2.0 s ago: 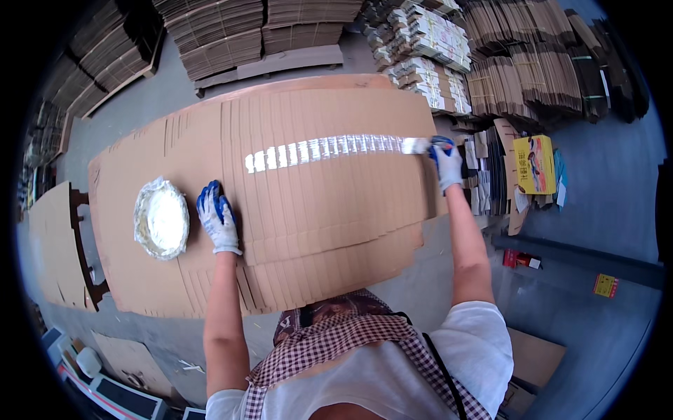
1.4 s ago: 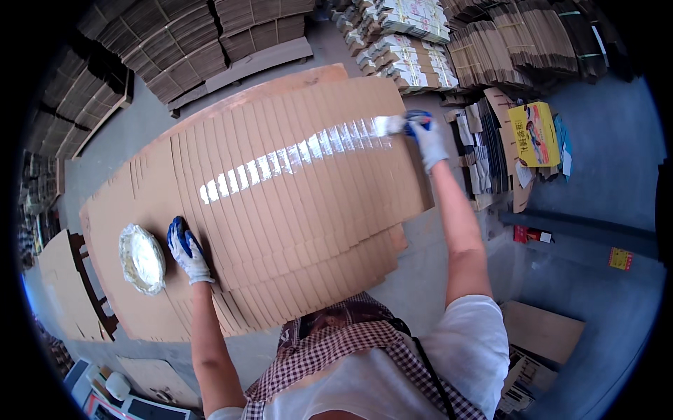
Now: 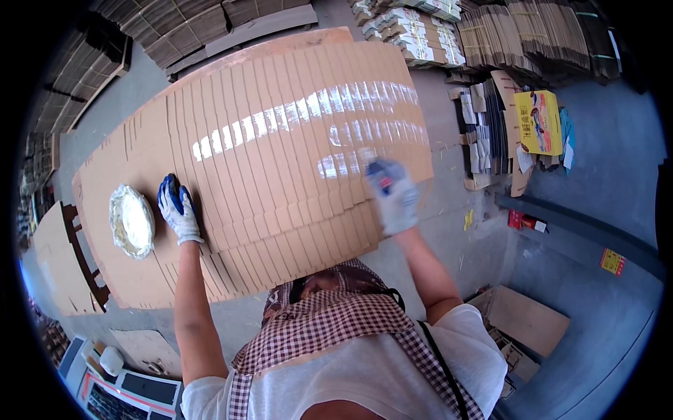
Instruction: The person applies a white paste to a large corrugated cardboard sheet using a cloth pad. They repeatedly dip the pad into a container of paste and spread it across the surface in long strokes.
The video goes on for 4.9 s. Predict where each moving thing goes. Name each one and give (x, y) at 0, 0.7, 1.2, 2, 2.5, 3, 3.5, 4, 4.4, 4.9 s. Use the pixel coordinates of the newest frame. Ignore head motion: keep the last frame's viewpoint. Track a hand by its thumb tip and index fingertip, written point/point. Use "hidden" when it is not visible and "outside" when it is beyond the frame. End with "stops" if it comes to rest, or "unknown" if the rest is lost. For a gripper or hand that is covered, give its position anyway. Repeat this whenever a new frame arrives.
paste brush with white bristles: (376, 173) (324, 158) (410, 125) (205, 141) (174, 134) (163, 147) (173, 186) (183, 216) (209, 217) (206, 221)
left hand: (182, 189)/(172, 177) (183, 187)/(174, 174) (184, 190)/(173, 178) (188, 188)/(178, 175) (188, 189)/(178, 174) (182, 192)/(174, 177) (171, 197)/(168, 180) stops
right hand: (369, 177)/(375, 162) (329, 177)/(323, 163) (407, 129)/(418, 121) (206, 146)/(213, 127) (173, 141)/(178, 124) (161, 154)/(167, 139) (172, 196)/(176, 180) (184, 227)/(183, 211) (212, 226)/(213, 208) (207, 235)/(211, 210)

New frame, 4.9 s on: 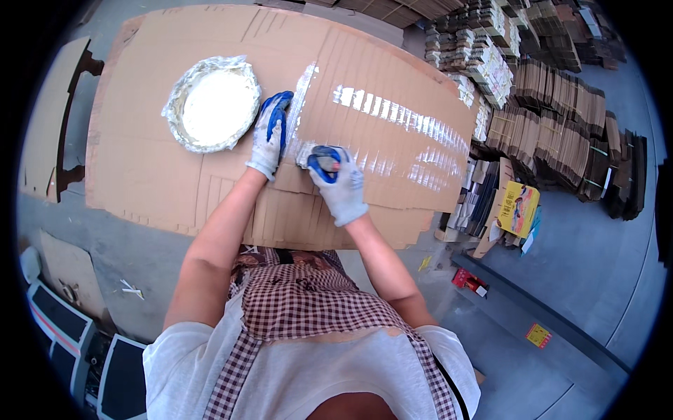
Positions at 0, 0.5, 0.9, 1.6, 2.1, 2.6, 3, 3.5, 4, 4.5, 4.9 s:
paste brush with white bristles: (318, 156) (317, 127) (324, 110) (332, 72) (327, 57) (341, 81) (357, 97) (347, 77) (335, 67) (376, 100) (389, 117)
right hand: (310, 169)/(328, 150) (310, 138)/(322, 121) (322, 117)/(336, 102) (331, 75)/(342, 67) (321, 61)/(334, 55) (334, 82)/(350, 72) (352, 100)/(367, 91) (344, 83)/(356, 73) (334, 69)/(350, 63) (374, 100)/(388, 97) (382, 117)/(398, 113)

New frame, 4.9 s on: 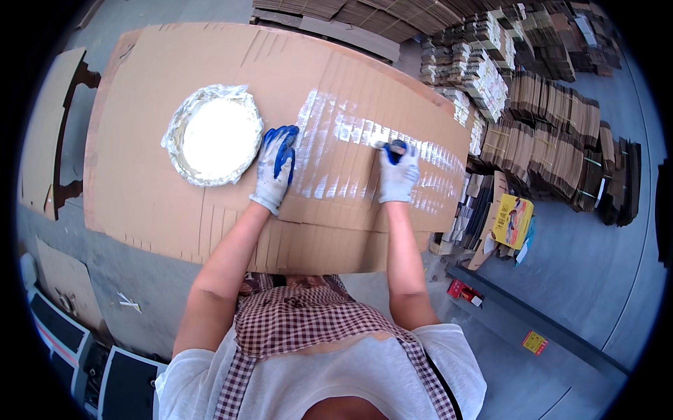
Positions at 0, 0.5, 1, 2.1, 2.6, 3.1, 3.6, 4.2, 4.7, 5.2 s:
paste brush with white bristles: (390, 147) (406, 131) (392, 134) (355, 176) (337, 193) (354, 197) (362, 202) (372, 195) (375, 166) (365, 156)
right hand: (384, 147)/(399, 143) (402, 127)/(415, 128) (386, 136)/(399, 132) (347, 184)/(360, 173) (331, 204)/(340, 185) (350, 204)/(366, 191) (357, 210)/(373, 200) (365, 204)/(382, 195) (374, 170)/(389, 164) (364, 161)/(371, 145)

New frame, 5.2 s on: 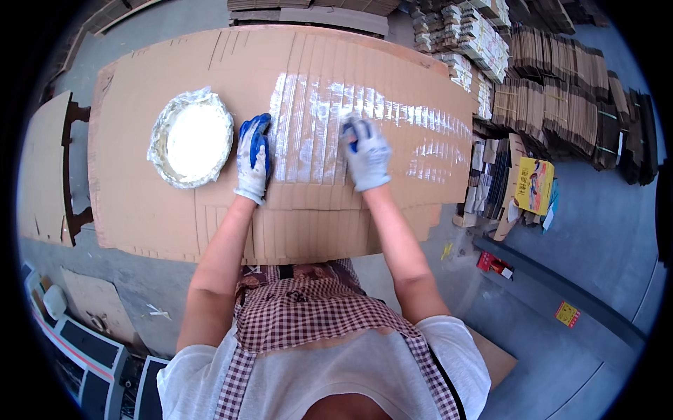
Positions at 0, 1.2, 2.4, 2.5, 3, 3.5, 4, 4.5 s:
paste brush with white bristles: (348, 130) (353, 97) (422, 106) (418, 102) (398, 110) (398, 115) (399, 138) (380, 150)
right hand: (348, 136)/(352, 117) (360, 107)/(364, 93) (418, 103)/(432, 106) (415, 102)/(430, 104) (400, 112)/(417, 109) (395, 114)/(412, 112) (391, 141)/(407, 134) (379, 156)/(390, 145)

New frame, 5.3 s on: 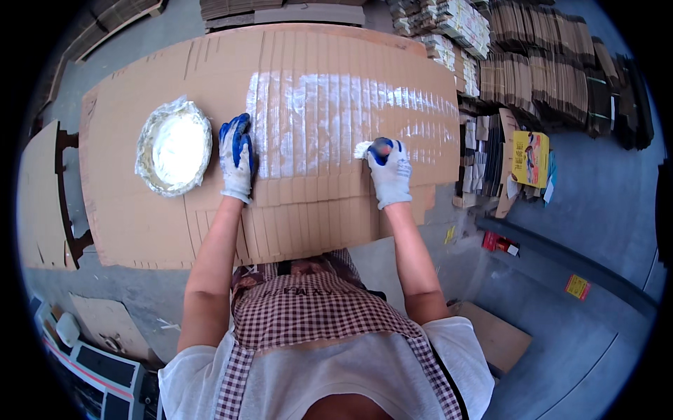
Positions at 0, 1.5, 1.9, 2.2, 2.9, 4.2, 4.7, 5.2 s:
paste brush with white bristles: (372, 149) (406, 159) (412, 156) (383, 150) (371, 113) (415, 91) (427, 88) (431, 93)
left hand: (247, 138)/(248, 121) (370, 222)/(375, 203) stops
right hand: (364, 153)/(377, 142) (394, 178)/(397, 162) (398, 180)/(400, 163) (382, 173)/(379, 155) (373, 134)/(371, 117) (411, 90)/(422, 91) (420, 88)/(435, 88) (425, 90)/(439, 89)

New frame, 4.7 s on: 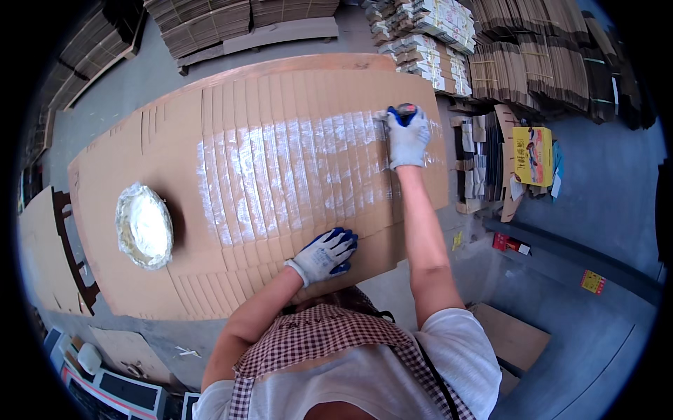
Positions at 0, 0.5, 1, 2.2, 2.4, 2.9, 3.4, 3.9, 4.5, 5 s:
paste brush with white bristles: (396, 112) (402, 116) (350, 112) (364, 143) (327, 190) (382, 175) (422, 178) (390, 209) (377, 210) (346, 212)
right hand: (388, 113)/(406, 109) (394, 114)/(413, 110) (337, 115)/(356, 105) (354, 158)/(354, 141) (334, 202)/(328, 186) (381, 193)/(382, 177) (414, 188)/(423, 175) (385, 214)/(400, 204) (365, 220)/(380, 207) (341, 221)/(357, 205)

